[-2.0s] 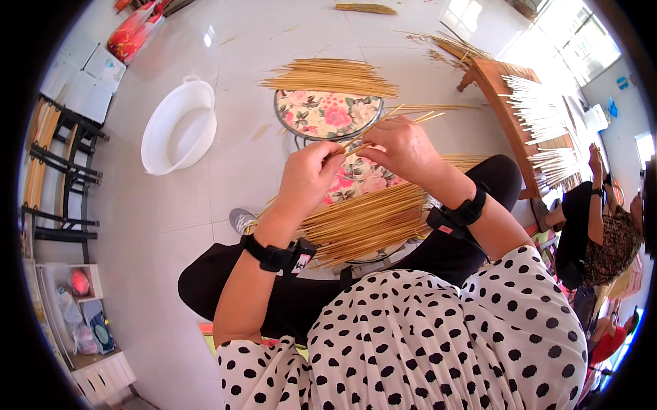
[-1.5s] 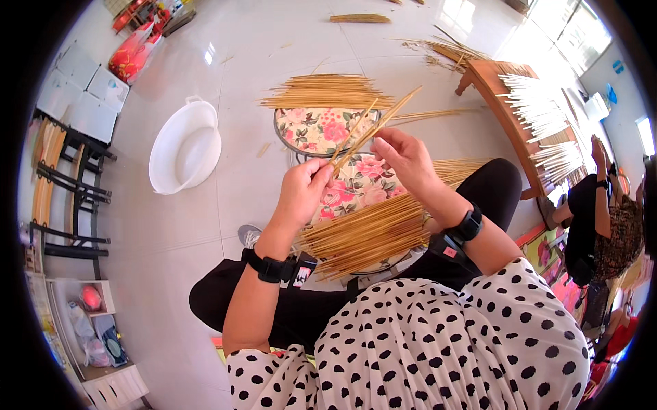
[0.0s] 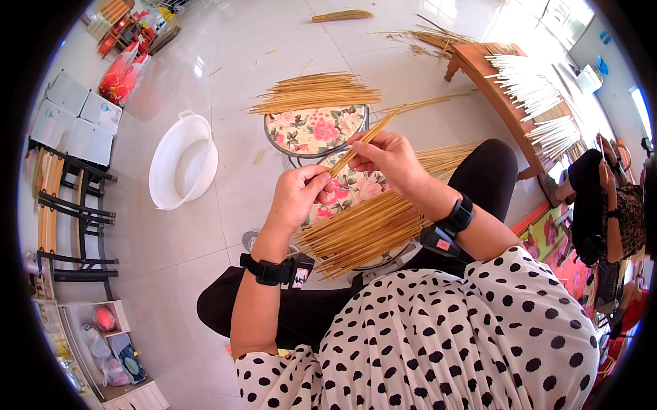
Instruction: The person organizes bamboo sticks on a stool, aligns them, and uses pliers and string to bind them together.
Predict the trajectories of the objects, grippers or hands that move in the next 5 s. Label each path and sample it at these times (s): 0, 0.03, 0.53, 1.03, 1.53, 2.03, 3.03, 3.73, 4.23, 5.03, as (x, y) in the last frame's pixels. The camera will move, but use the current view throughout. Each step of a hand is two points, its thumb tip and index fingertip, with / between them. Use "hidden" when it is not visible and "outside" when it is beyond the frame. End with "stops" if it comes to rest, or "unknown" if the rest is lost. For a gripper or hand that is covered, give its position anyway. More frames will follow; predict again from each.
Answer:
small bunch of bamboo sticks: (361, 143) (361, 144) (338, 161) (341, 148) (351, 143) (348, 145) (355, 168) (352, 189) stops
left hand: (327, 175)/(333, 176) (327, 175)/(334, 176) (273, 162)/(293, 177) (257, 157)/(281, 169) (282, 178)/(287, 179) (277, 171)/(283, 172) (293, 205)/(294, 207) (291, 221)/(293, 223) (296, 222)/(296, 223) (297, 221)/(298, 223)
right hand: (355, 142)/(348, 144) (355, 142)/(349, 143) (387, 126)/(380, 129) (408, 115)/(400, 115) (409, 114)/(403, 114) (410, 117)/(404, 116) (399, 139)/(396, 142) (401, 160)/(401, 159) (404, 166)/(404, 163) (409, 166)/(410, 159)

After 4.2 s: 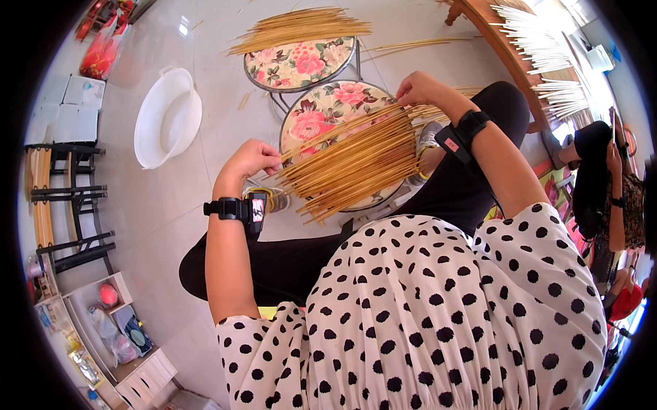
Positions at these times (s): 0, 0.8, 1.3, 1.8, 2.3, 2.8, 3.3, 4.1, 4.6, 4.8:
small bunch of bamboo sticks: (341, 129) (343, 129) (345, 129) (340, 133) (342, 129) (336, 123) (333, 114) (341, 110) (338, 106) (339, 96)
left hand: (280, 161)/(280, 163) (282, 160)/(282, 162) (281, 162)/(282, 163) (282, 162)/(283, 163) (278, 156)/(279, 156) (268, 147)/(269, 148) (258, 137)/(260, 135) (332, 118)/(329, 117) (330, 110)/(327, 111) (318, 86)/(314, 83)
right hand: (399, 102)/(400, 99) (405, 102)/(407, 96) (407, 105)/(407, 95) (360, 112)/(357, 108) (345, 120)/(347, 118) (348, 122)/(352, 124) (346, 111)/(351, 115) (355, 106)/(354, 108) (350, 103)/(349, 102) (349, 92)/(349, 93)

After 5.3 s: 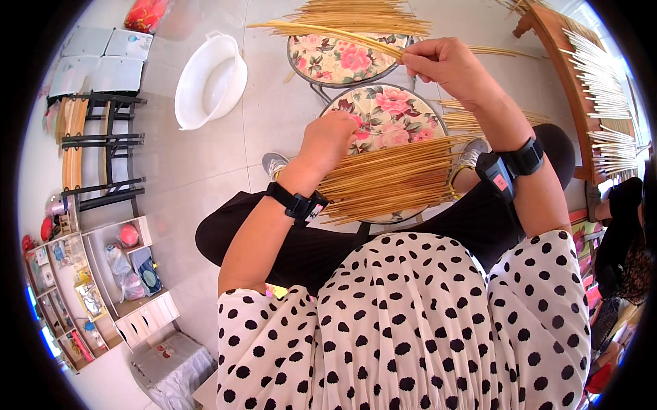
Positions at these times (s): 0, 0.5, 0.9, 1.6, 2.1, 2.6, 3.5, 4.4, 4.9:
small bunch of bamboo sticks: (388, 49) (387, 52) (378, 74) (381, 84) (387, 81) (389, 80) (388, 81) stops
white string: hidden hidden (354, 122) (368, 114) (377, 109) (379, 107) stops
left hand: (352, 136)/(353, 131) (343, 133)/(342, 132) (342, 110)/(347, 105) (364, 124)/(358, 123) (364, 125)/(368, 114) (359, 125)/(366, 110) stops
right hand: (402, 58)/(399, 60) (399, 61)/(396, 64) (390, 84)/(385, 89) (391, 93)/(384, 102) (397, 90)/(389, 98) (399, 89)/(389, 96) (397, 90)/(388, 96) stops

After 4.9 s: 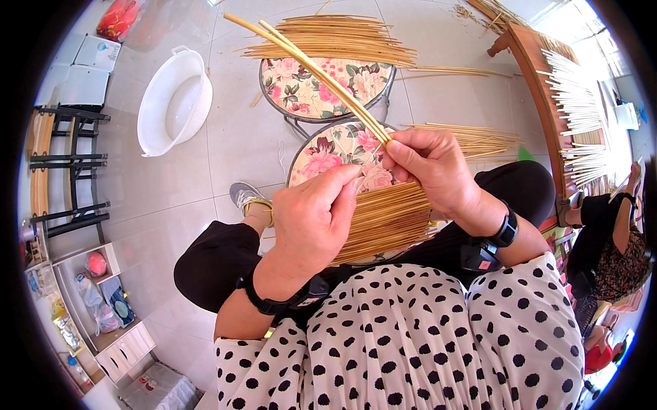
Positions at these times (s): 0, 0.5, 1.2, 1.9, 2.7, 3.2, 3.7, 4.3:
small bunch of bamboo sticks: (377, 130) (378, 129) (375, 136) (367, 122) (369, 110) (360, 123) (354, 116) (356, 110)
white string: (371, 158) (368, 154) (369, 152) (355, 148) (366, 125) hidden hidden hidden
left hand: (348, 182)/(354, 167) (345, 171)/(353, 158) (350, 168)/(356, 156) (356, 151)/(359, 145) (356, 135)/(361, 135) (356, 131)/(360, 133) (353, 122)/(356, 127) (316, 100)/(313, 87)
right hand: (388, 144)/(376, 148) (390, 146)/(375, 150) (384, 151)/(371, 153) (377, 136)/(381, 120) (376, 125)/(382, 115) (371, 142)/(373, 126) (366, 141)/(366, 122) (376, 129)/(369, 112)

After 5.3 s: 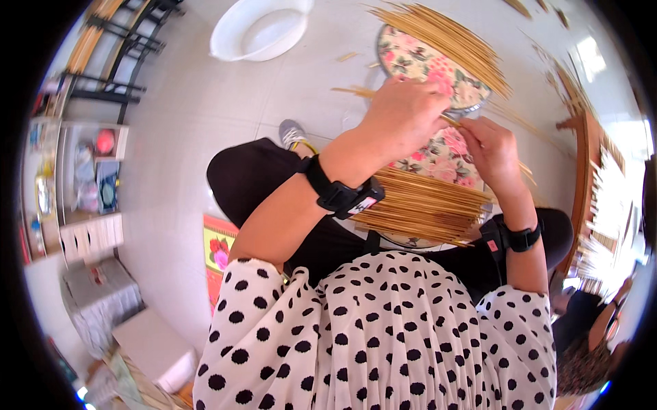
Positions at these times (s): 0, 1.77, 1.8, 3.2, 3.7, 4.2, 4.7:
small bunch of bamboo sticks: (450, 120) (473, 133) (475, 120) (449, 149) (448, 153) (449, 130) (449, 96)
dark red pliers: hidden (305, 260) (302, 258) (416, 166) (426, 168) (427, 148) (434, 115)
left hand: (440, 117)/(435, 112) (302, 260)/(302, 265) (302, 259)/(301, 264) (403, 207)/(398, 199) (408, 205)/(406, 195) (410, 189)/(399, 189) (415, 173)/(391, 177)
right hand: (464, 130)/(462, 123) (495, 126)/(492, 119) (489, 129)/(487, 123) (462, 161)/(468, 166) (455, 165)/(460, 164) (465, 152)/(465, 144) (474, 121)/(471, 118)

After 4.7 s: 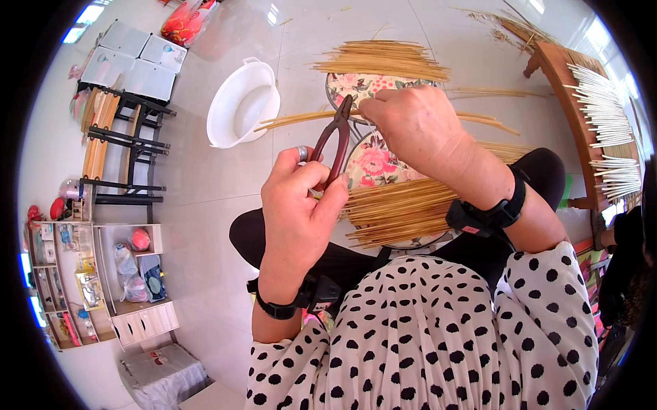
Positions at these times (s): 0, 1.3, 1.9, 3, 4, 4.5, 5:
small bunch of bamboo sticks: (359, 113) (380, 112) (384, 121) (398, 119) (393, 162) (396, 157) (399, 162)
dark red pliers: (336, 135) (310, 295) hidden hidden hidden hidden hidden
white string: hidden (360, 186) (335, 151) (333, 178) (383, 101) (397, 146) (384, 129)
left hand: (342, 179)/(325, 188) (315, 297)/(314, 300) (247, 272)/(246, 274) (315, 194)/(317, 200) (361, 31)/(361, 17) (392, 145)/(405, 145) (360, 81)/(363, 77)
right hand: (388, 119)/(385, 118) (395, 114)/(395, 108) (399, 122)/(400, 116) (413, 123)/(413, 115) (403, 163)/(404, 159) (403, 156)/(403, 154) (403, 162)/(405, 160)

